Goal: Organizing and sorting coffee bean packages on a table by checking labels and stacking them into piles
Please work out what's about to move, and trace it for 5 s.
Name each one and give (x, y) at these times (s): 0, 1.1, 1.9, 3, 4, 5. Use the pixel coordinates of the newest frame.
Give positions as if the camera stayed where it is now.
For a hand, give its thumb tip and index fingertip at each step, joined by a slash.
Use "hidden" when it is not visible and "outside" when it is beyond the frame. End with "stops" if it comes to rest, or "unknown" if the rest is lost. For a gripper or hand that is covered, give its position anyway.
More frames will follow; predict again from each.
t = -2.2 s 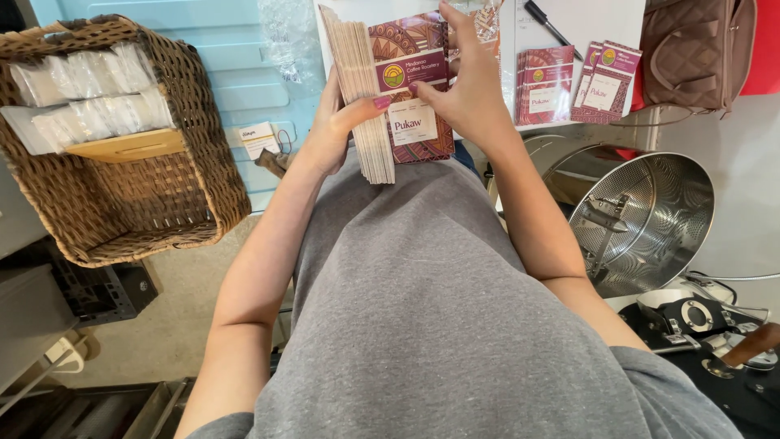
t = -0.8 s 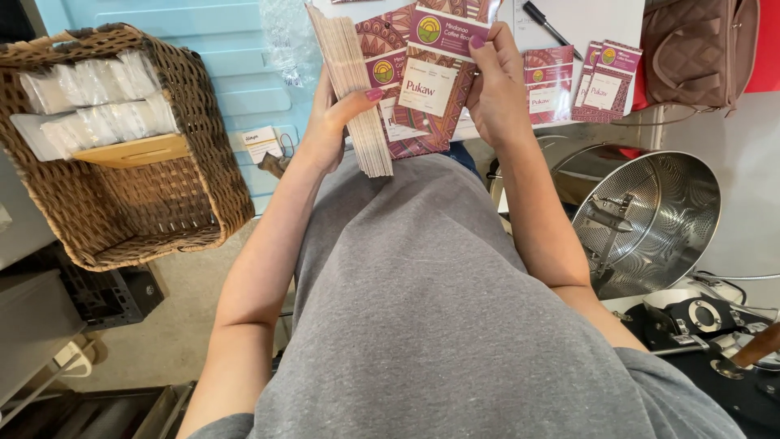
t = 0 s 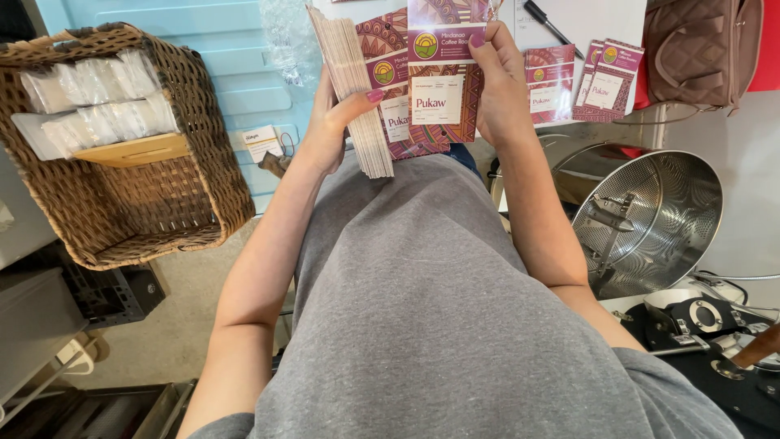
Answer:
stack of maroon Pukaw coffee packages: (363, 94) (363, 93) (361, 94) (360, 93) (360, 91) (322, 80)
single patterned Pukaw coffee package: (444, 67) (443, 72) (442, 74) (442, 74) (454, 59) (462, 46)
single patterned Pukaw coffee package: (390, 83) (389, 84) (388, 84) (388, 83) (391, 83) (361, 71)
left hand: (376, 97)/(365, 56) (376, 98)/(363, 58) (374, 97)/(360, 57) (373, 96)/(358, 58) (372, 94)/(358, 59) (339, 73)/(326, 45)
right hand: (472, 38)/(473, 49) (471, 40)/(471, 49) (472, 40)/(472, 47) (473, 36)/(471, 47) (486, 28)/(484, 38) (487, 27)/(489, 29)

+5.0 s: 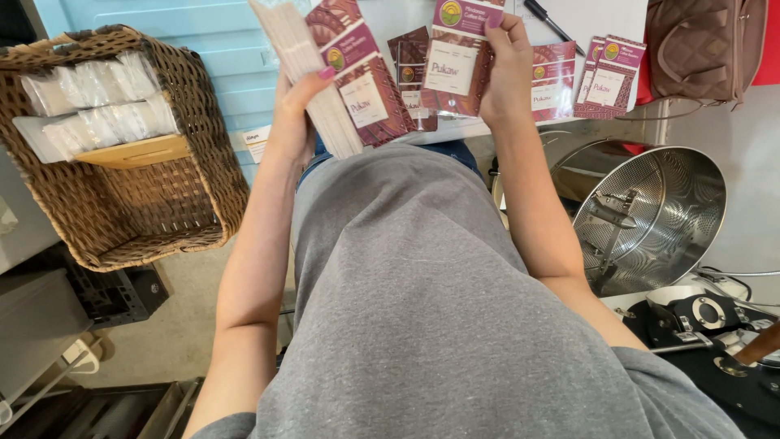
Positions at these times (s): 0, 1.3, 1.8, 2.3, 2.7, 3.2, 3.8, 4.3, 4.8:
stack of maroon Pukaw coffee packages: (321, 80) (288, 80) (289, 81) (291, 84) (296, 85) (283, 89) (271, 91) (279, 89) (305, 100)
single patterned Pukaw coffee package: (459, 46) (275, 43) (275, 43) (275, 43) (275, 43) (275, 43) hidden hidden hidden
single patterned Pukaw coffee package: (360, 71) (270, 70) (277, 68) (294, 60) (320, 73) (357, 39) (333, 70) (311, 63) (311, 63)
left hand: (337, 73)/(325, 45) (297, 74)/(275, 47) (300, 76)/(279, 44) (301, 78)/(281, 47) (300, 84)/(300, 56) (278, 87)/(286, 70) (264, 88)/(274, 77) (283, 84)/(280, 62) (312, 101)/(327, 73)
right hand: (486, 24)/(488, 26) (371, 87)/(358, 83) (370, 93)/(369, 64) (385, 70)/(381, 73) (396, 68)/(401, 67) (416, 52)/(411, 55) (368, 92)/(372, 63) (355, 54)/(349, 64) (323, 138)/(324, 92)

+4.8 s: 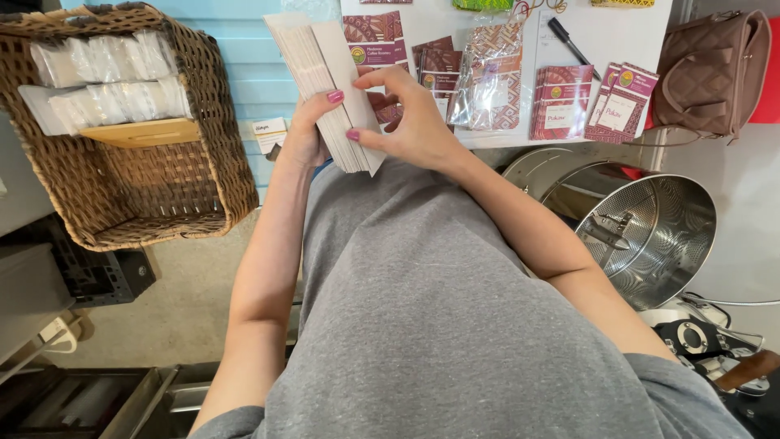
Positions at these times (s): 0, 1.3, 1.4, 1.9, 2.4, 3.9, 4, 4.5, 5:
stack of maroon Pukaw coffee packages: (335, 95) (341, 84) (340, 85) (340, 86) (317, 97) (329, 98) (328, 96) (340, 95) (352, 92)
left hand: (342, 97)/(358, 70) (343, 81)/(362, 57) (336, 78)/(357, 65) (350, 82)/(367, 65) (326, 105)/(318, 69) (322, 101)/(335, 75) (326, 99)/(344, 74) (354, 96)/(354, 71) (366, 95)/(347, 47)
right hand: (350, 135)/(357, 90) (402, 110)/(424, 27) (388, 150)/(383, 80) (385, 152)/(372, 114) (383, 139)/(359, 120) (373, 126)/(362, 94) (366, 161)/(356, 109) (384, 146)/(364, 116) (375, 154)/(379, 112)

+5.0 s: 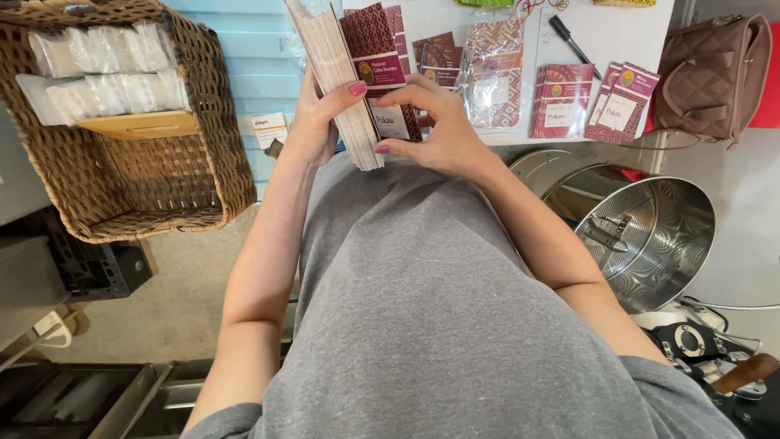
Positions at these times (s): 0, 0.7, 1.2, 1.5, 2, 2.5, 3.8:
stack of maroon Pukaw coffee packages: (351, 85) (346, 77) (351, 85) (352, 85) (354, 82) (359, 84) (370, 81)
left hand: (365, 89)/(347, 40) (344, 86)/(354, 48) (367, 92)/(368, 53) (363, 91)/(367, 54) (350, 85)/(361, 51) (359, 89)/(365, 57) (368, 85)/(364, 52)
right hand: (373, 148)/(377, 106) (420, 102)/(414, 82) (367, 127)/(374, 91) (374, 125)/(374, 100) (423, 86)/(404, 71) (406, 97)/(441, 17) (420, 95)/(415, 47)

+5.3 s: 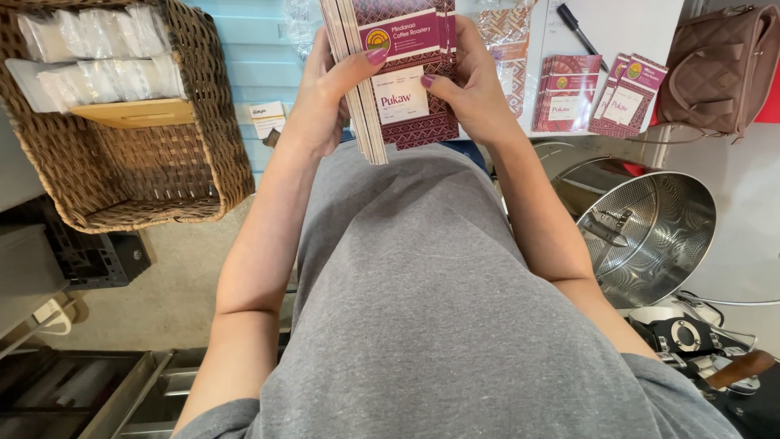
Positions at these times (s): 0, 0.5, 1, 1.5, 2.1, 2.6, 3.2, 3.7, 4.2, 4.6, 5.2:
stack of maroon Pukaw coffee packages: (388, 67) (400, 33) (403, 27) stops
left hand: (380, 56)/(368, 21) outside/(339, 1) outside outside outside outside outside outside outside stops
right hand: (420, 74)/(429, 27) (432, 13)/(445, 4) outside (446, 1)/outside (446, 6)/outside (447, 8)/outside (449, 7)/outside stops

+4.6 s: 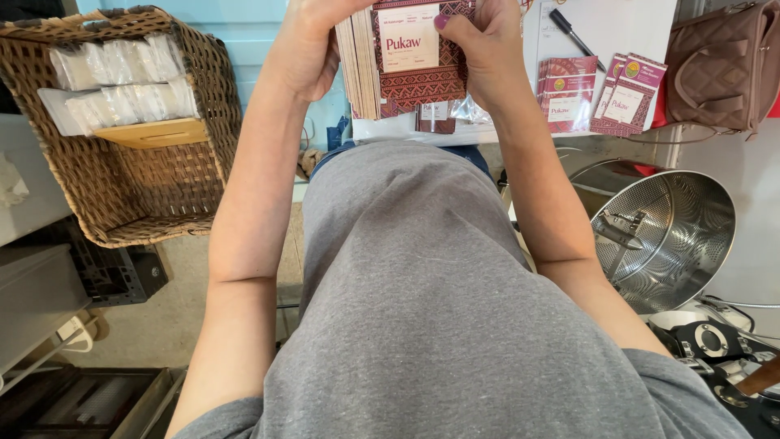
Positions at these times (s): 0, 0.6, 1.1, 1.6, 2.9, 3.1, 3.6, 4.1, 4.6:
stack of maroon Pukaw coffee packages: (399, 39) (398, 39) (399, 38) (400, 38) (396, 82) (410, 102) (420, 89) (421, 77) (425, 75)
left hand: outside outside outside outside (417, 93)/(418, 46) (429, 116)/(418, 68) (403, 77)/(398, 69) (403, 83)/(407, 56) (406, 77)/(405, 48)
right hand: (437, 19)/outside (436, 18)/outside (437, 19)/outside (438, 19)/outside (426, 50)/outside (402, 65)/(386, 18) (425, 54)/(430, 24) (445, 31)/(441, 12) (450, 24)/(441, 9)

